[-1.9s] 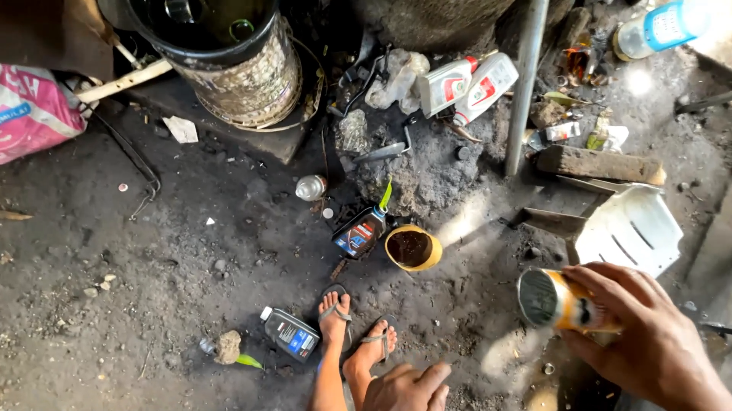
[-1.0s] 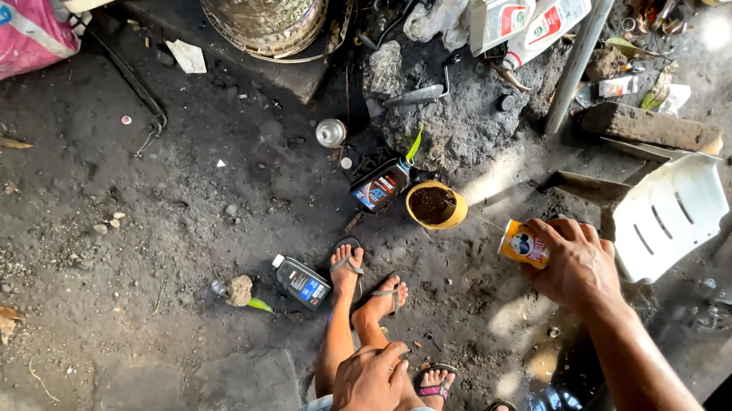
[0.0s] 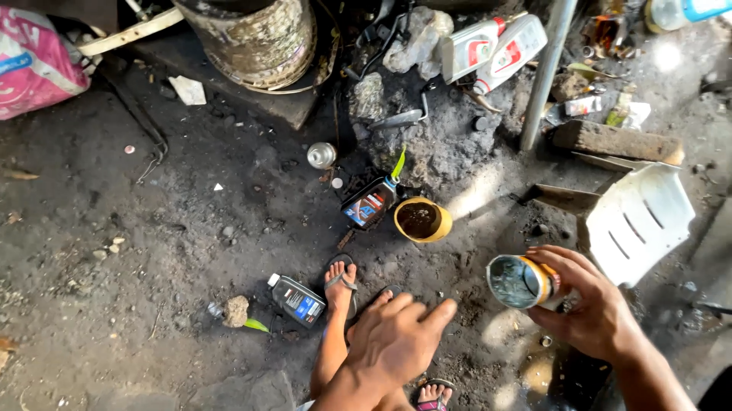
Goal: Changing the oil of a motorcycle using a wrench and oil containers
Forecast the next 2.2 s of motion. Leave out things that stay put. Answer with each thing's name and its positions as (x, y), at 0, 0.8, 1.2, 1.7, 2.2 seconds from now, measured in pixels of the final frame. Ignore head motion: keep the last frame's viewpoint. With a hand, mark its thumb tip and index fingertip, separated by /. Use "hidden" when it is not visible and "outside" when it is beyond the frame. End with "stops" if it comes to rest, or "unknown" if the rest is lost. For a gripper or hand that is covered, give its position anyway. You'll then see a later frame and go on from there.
small yellow Pringles can: (525, 282) (499, 304) (492, 291) (468, 247) (447, 132)
left hand: (438, 324)/(452, 303) (452, 295)/(451, 299) (449, 292)/(443, 295) (405, 249)/(409, 248) (355, 261)/(344, 262)
right hand: (527, 310)/(533, 255) (511, 331)/(495, 275) (498, 318)/(490, 264) (460, 265)/(478, 237) (434, 141)/(457, 127)

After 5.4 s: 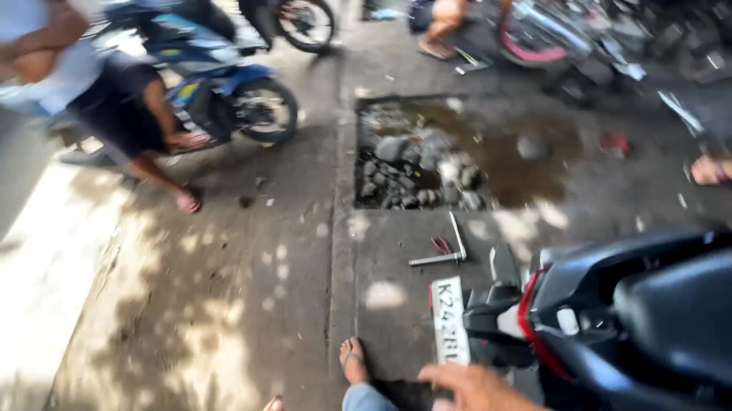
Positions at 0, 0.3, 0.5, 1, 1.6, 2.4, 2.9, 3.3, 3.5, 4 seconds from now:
small metal bolt: hidden (289, 278) (322, 224) hidden hidden (412, 201) (391, 194) (423, 214) (448, 232) (522, 285)
right hand: (443, 398)/(423, 368) (350, 309)/(349, 287) (368, 266)/(372, 246) (408, 177)/(423, 160) (432, 167)/(441, 169) (404, 205)/(414, 213) (391, 180)/(398, 184) (415, 226)/(414, 227) (439, 241)/(441, 244) (455, 275)/(460, 280)

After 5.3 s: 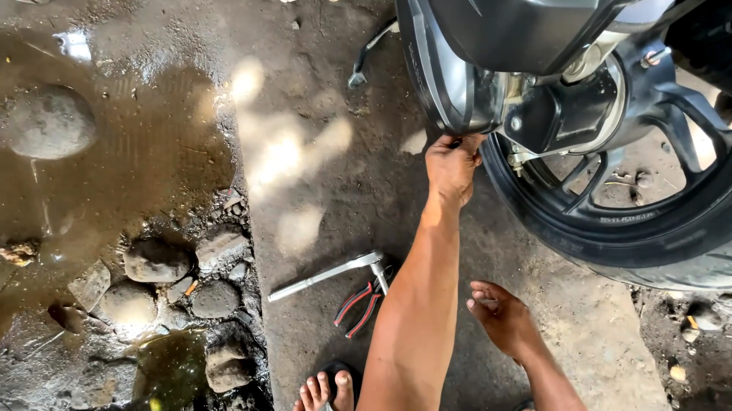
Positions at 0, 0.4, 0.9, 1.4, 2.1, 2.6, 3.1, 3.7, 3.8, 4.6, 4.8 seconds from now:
chrome ratchet handle: (325, 276) (325, 276) (325, 276) (317, 278) (302, 281) (293, 298) (296, 305) (313, 284) (318, 272) (287, 258) (352, 278)
long steel extension bar: (381, 280) (381, 280) (381, 280) (398, 325) (402, 251) (382, 237) (380, 238) (390, 281) (388, 280) (451, 303) (426, 305)
small chrome socket: (489, 305) (476, 315) (448, 255) (457, 299) (472, 267) (484, 250) (460, 245) hidden hidden hidden hidden
left hand: (479, 132)/(476, 133) (491, 136)/(486, 130) (409, 261)/(402, 260) (364, 268)/(392, 266) (346, 236)/(359, 221) (314, 246)/(320, 220) (323, 244)/(324, 220) (382, 242)/(375, 246) (386, 242)/(383, 248) (356, 185)/(333, 196) (397, 231)/(372, 210)
right hand: (471, 302)/(471, 283) (457, 307)/(457, 290) (454, 245)/(441, 245) (457, 298)/(451, 304) (477, 275)/(468, 266) (479, 246)/(474, 241) (455, 249)/(461, 235) (396, 307)/(415, 317) (396, 310)/(416, 327) (458, 325)/(478, 344) (441, 326)/(456, 330)

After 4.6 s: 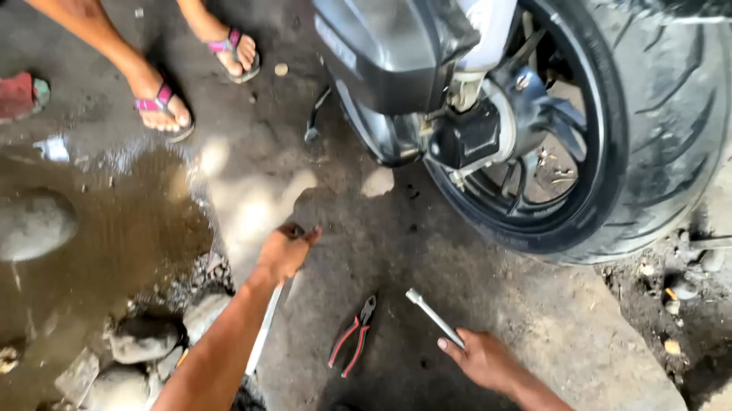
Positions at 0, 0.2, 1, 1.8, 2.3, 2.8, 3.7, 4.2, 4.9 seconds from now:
chrome ratchet handle: (271, 308) (334, 315) (351, 306) stops
long steel extension bar: (440, 323) (416, 330) (367, 284) (374, 259) (366, 188) (350, 181) (359, 190) (353, 196) (344, 193)
small chrome socket: hidden hidden (435, 259) (428, 234) (408, 164) (387, 166) (402, 166) stops
left hand: (321, 227)/(302, 241) (362, 261)/(337, 247) (337, 314)/(319, 319) (344, 284)/(322, 287) (332, 209)/(318, 223) (311, 210)/(305, 206) (320, 221)/(322, 220) (318, 232)/(313, 235) (310, 234)/(300, 214)
right hand: (441, 341)/(464, 356) (423, 345)/(438, 346) (433, 254)/(428, 246) (411, 232)/(411, 236) (365, 176)/(372, 181) (366, 172)/(373, 168) (351, 187)/(356, 190) (356, 182)/(361, 181) (342, 175)/(351, 182)

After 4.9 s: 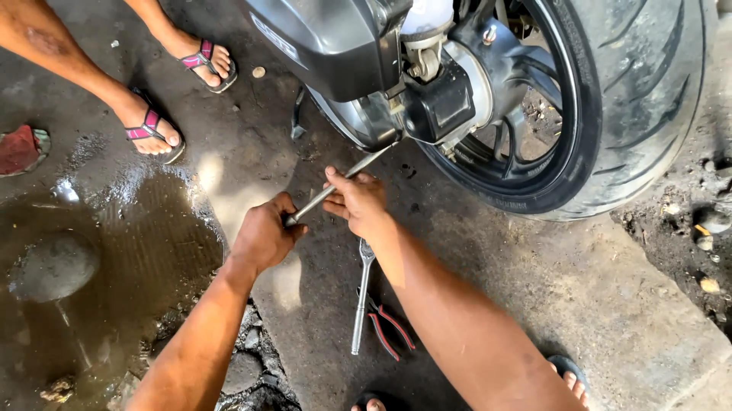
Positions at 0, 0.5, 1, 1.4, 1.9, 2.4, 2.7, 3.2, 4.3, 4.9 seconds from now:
left hand: (307, 234)/(295, 216) (314, 229)/(292, 223) (310, 219)/(300, 230) (308, 221)/(295, 228) (290, 201)/(298, 233) (298, 213)/(298, 224) (287, 204)/(296, 232) (309, 218)/(296, 222) (296, 198)/(303, 224) (304, 209)/(299, 215)
right hand: (329, 170)/(340, 175) (322, 174)/(333, 179) (322, 178)/(330, 176) (324, 181)/(331, 180) (321, 180)/(328, 174) (317, 180)/(326, 179) (320, 179)/(326, 175) (317, 183)/(323, 184) (328, 181)/(336, 171) (326, 168)/(338, 170)

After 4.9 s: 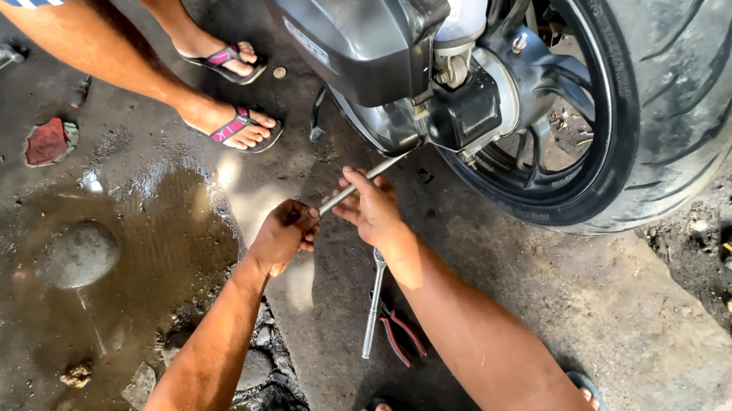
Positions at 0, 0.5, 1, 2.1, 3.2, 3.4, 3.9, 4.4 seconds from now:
chrome ratchet handle: (374, 301) (374, 301) (374, 301) (363, 301) (372, 257) (373, 257) (360, 250) (342, 309)
long steel extension bar: (352, 188) (349, 193) (361, 191) (391, 230) (388, 238) (389, 232) (383, 226) (403, 242)
small chrome socket: (396, 159) (400, 158) (414, 152) (423, 206) (414, 229) (412, 216) (414, 214) (460, 225)
left hand: (320, 209)/(315, 216) (314, 196)/(323, 221) (323, 220)/(324, 223) (376, 269)/(363, 257) (379, 279)/(368, 256) (377, 278)/(365, 254) (371, 273)/(360, 255) (361, 287)/(358, 259)
right hand: (344, 169)/(355, 172) (350, 170)/(353, 167) (379, 165)/(388, 164) (389, 220)/(402, 223) (381, 243)/(387, 241) (373, 234)/(378, 233) (375, 232)/(373, 230) (411, 237)/(402, 237)

